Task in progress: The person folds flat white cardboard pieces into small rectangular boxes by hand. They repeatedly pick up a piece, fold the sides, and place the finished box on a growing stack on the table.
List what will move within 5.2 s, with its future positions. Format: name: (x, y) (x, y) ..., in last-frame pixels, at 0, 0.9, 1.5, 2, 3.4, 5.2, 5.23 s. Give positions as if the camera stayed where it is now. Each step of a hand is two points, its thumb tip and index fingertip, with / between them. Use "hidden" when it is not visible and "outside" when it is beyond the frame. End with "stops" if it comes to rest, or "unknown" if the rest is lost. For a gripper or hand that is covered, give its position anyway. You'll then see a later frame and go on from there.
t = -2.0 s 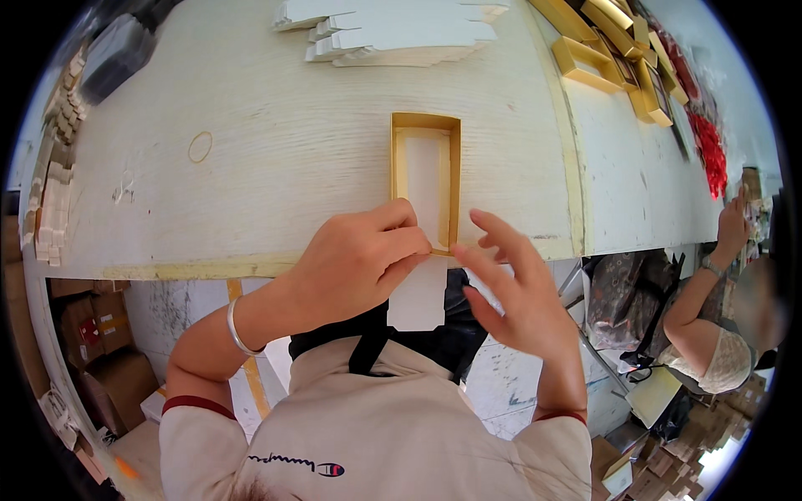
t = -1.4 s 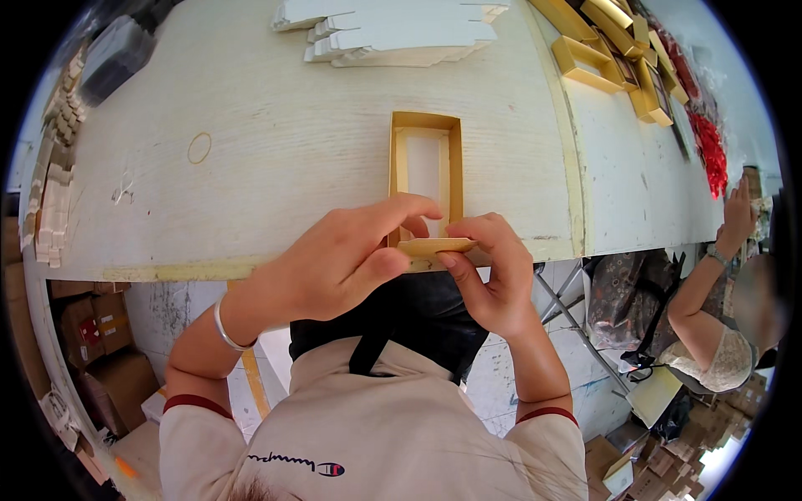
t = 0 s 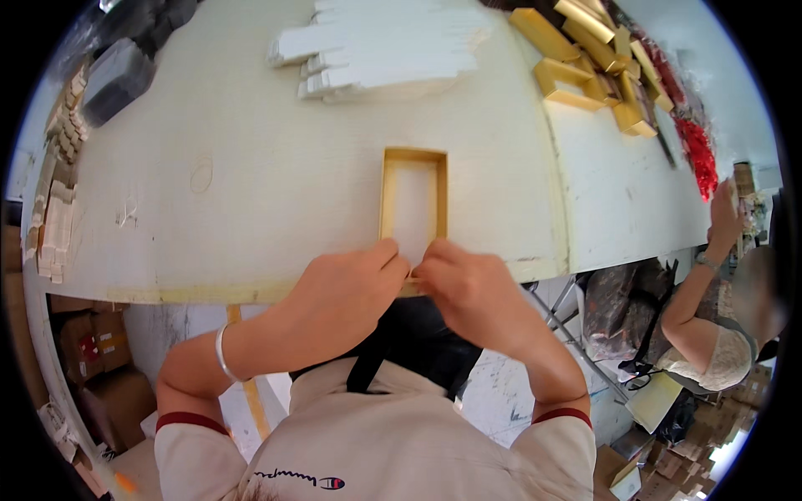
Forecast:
gold and white cardboard box: (386, 38) (367, 34) (360, 201) (391, 219) (394, 258) (407, 226) (410, 225)
left hand: (379, 292)/(389, 280) (358, 305)/(358, 293) (362, 319)/(356, 310) (365, 275)/(373, 256) (344, 226)/(366, 203) (385, 326)/(385, 255) (380, 326)/(385, 256)
right hand: (432, 289)/(428, 281) (435, 80)/(426, 59) (455, 289)/(446, 280) (435, 271)/(435, 255) (437, 322)/(429, 287) (449, 275)/(431, 253) (438, 294)/(424, 271)

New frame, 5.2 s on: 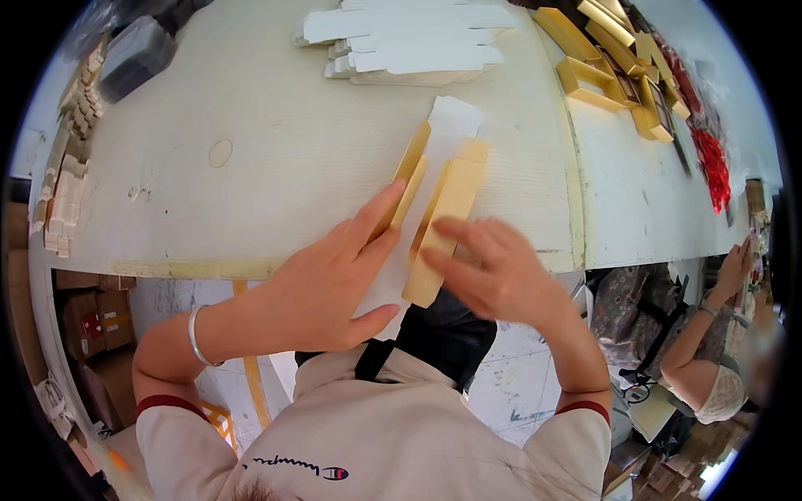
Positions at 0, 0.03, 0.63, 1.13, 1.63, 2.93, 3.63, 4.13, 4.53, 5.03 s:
gold and white cardboard box: (420, 210) (422, 210) (414, 211) (418, 211) (417, 210) (413, 206) (422, 209) (422, 208) (409, 219) (395, 253)
left hand: (390, 312)/(395, 239) (384, 312)/(395, 240) (398, 282)/(402, 266) (413, 280)/(412, 279) (416, 297)/(419, 263) (402, 278)/(414, 260) (385, 282)/(393, 272) (372, 280)/(374, 275) (359, 257)/(370, 245) (340, 269)/(374, 260)
right hand: (459, 265)/(442, 240) (446, 282)/(434, 258) (431, 281)/(442, 275) (437, 286)/(434, 266) (447, 298)/(428, 273) (430, 282)/(432, 256) (433, 290)/(434, 282) (430, 285)/(433, 273) (429, 284)/(426, 249) (445, 295)/(407, 271)

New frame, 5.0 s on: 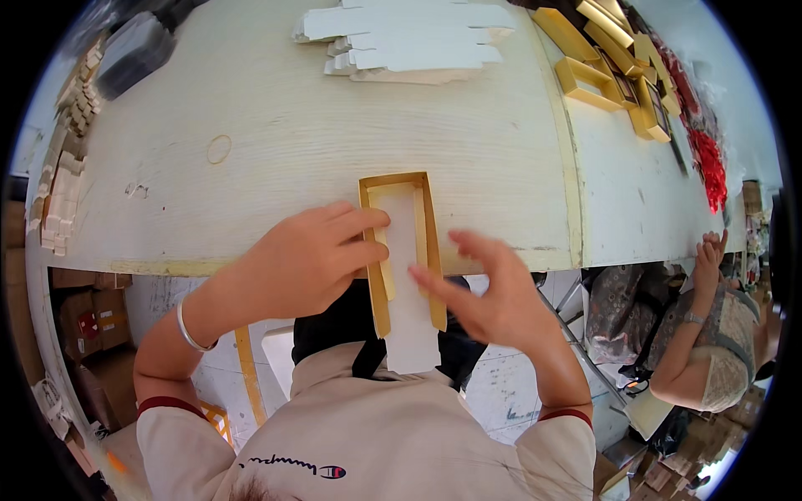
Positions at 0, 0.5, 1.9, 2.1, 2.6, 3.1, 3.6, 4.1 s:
gold and white cardboard box: (401, 248) (418, 193) (408, 180) (404, 186) (399, 198) (405, 196) (423, 187) (430, 186)
left hand: (347, 265)/(381, 255) (351, 281)/(383, 257) (400, 241)/(407, 233) (397, 252)/(394, 243) (385, 272)/(404, 245) (385, 260)/(397, 232) (385, 256)/(399, 222) (374, 257)/(395, 235)
right hand: (450, 290)/(415, 265) (435, 276)/(428, 251) (443, 285)/(426, 244) (447, 303)/(432, 262) (426, 254)/(434, 236) (426, 264)/(428, 253) (426, 251)/(418, 232) (425, 259)/(419, 232)

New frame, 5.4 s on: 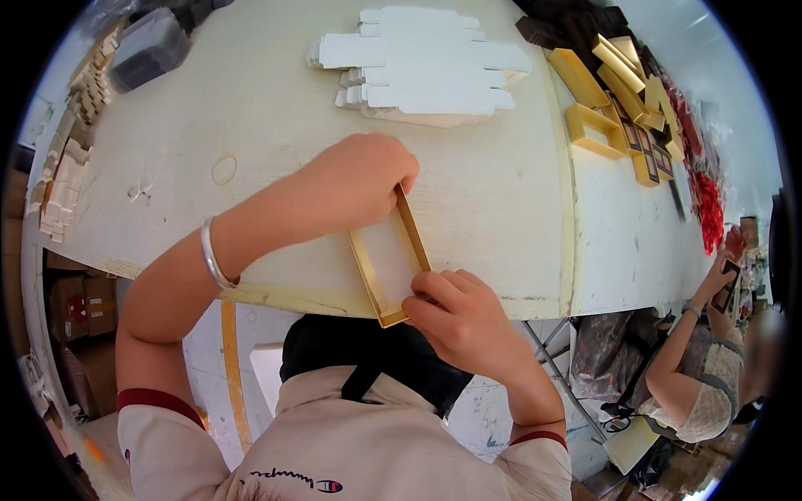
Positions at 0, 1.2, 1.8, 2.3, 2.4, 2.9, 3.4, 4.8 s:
gold and white cardboard box: (387, 250) (671, 132) stops
gold and white cardboard box: (420, 56) (421, 51) (417, 50) (407, 261) (400, 271) (408, 258) (420, 245) (406, 263)
right hand: (416, 318)/(418, 315) (464, 112)/(462, 90) (470, 102)/(469, 87) (432, 330)/(434, 320) (429, 314)/(436, 298) (434, 323)/(428, 299) (415, 301)/(411, 264) (413, 302)/(416, 295)

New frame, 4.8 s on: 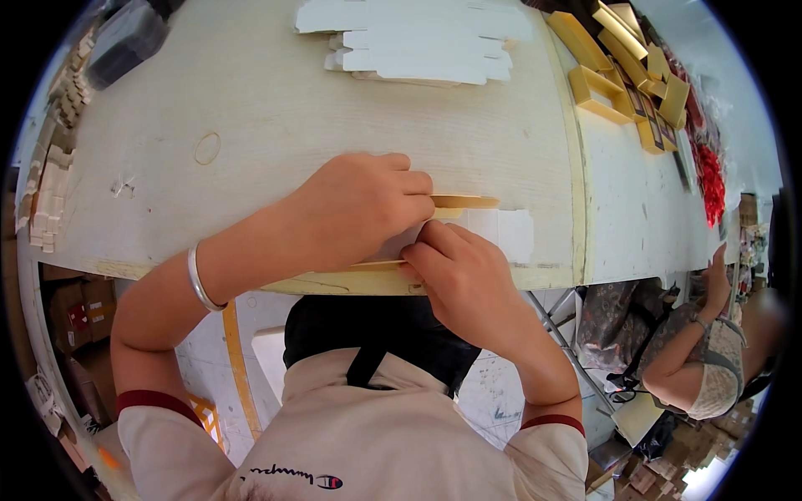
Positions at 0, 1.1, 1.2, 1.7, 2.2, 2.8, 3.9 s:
gold and white cardboard box: (407, 234) (409, 233) (407, 230) (411, 215) (406, 212) (407, 213) (402, 202)
left hand: (391, 224)/(403, 215) (349, 315)/(381, 261) (342, 310)/(371, 272) (400, 289)/(396, 277) (389, 282)/(393, 275) (391, 269)/(388, 257) (396, 271)/(403, 241)
right hand: (416, 277)/(419, 269) (426, 298)/(425, 275) (427, 305)/(426, 282) (423, 285)/(439, 279) (429, 304)/(416, 282) (417, 293)/(418, 284) (417, 274)/(439, 235)

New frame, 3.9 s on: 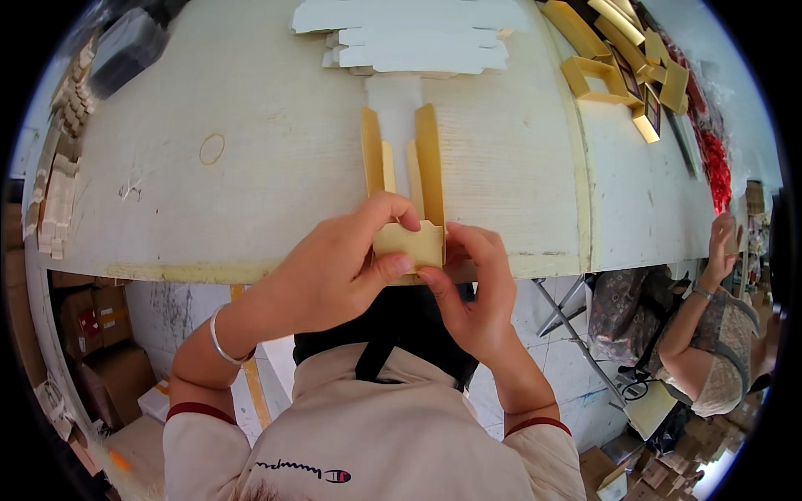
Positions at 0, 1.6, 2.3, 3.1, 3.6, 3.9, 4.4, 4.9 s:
gold and white cardboard box: (405, 194) (406, 202) (418, 217) (388, 211) (385, 203) (400, 202) (405, 206) (407, 197)
left hand: (401, 263)/(407, 232) (383, 277)/(383, 273) (327, 238)/(355, 234) (360, 283)/(360, 259) (395, 274)/(393, 266) (406, 273)/(405, 269) (412, 283)/(412, 272) (412, 277)/(413, 264)
right hand: (422, 265)/(442, 225) (420, 286)/(427, 273) (472, 242)/(473, 215) (434, 280)/(435, 268) (454, 263)/(433, 208) (436, 147)/(427, 134) (420, 151)/(409, 149) (433, 283)/(433, 265)

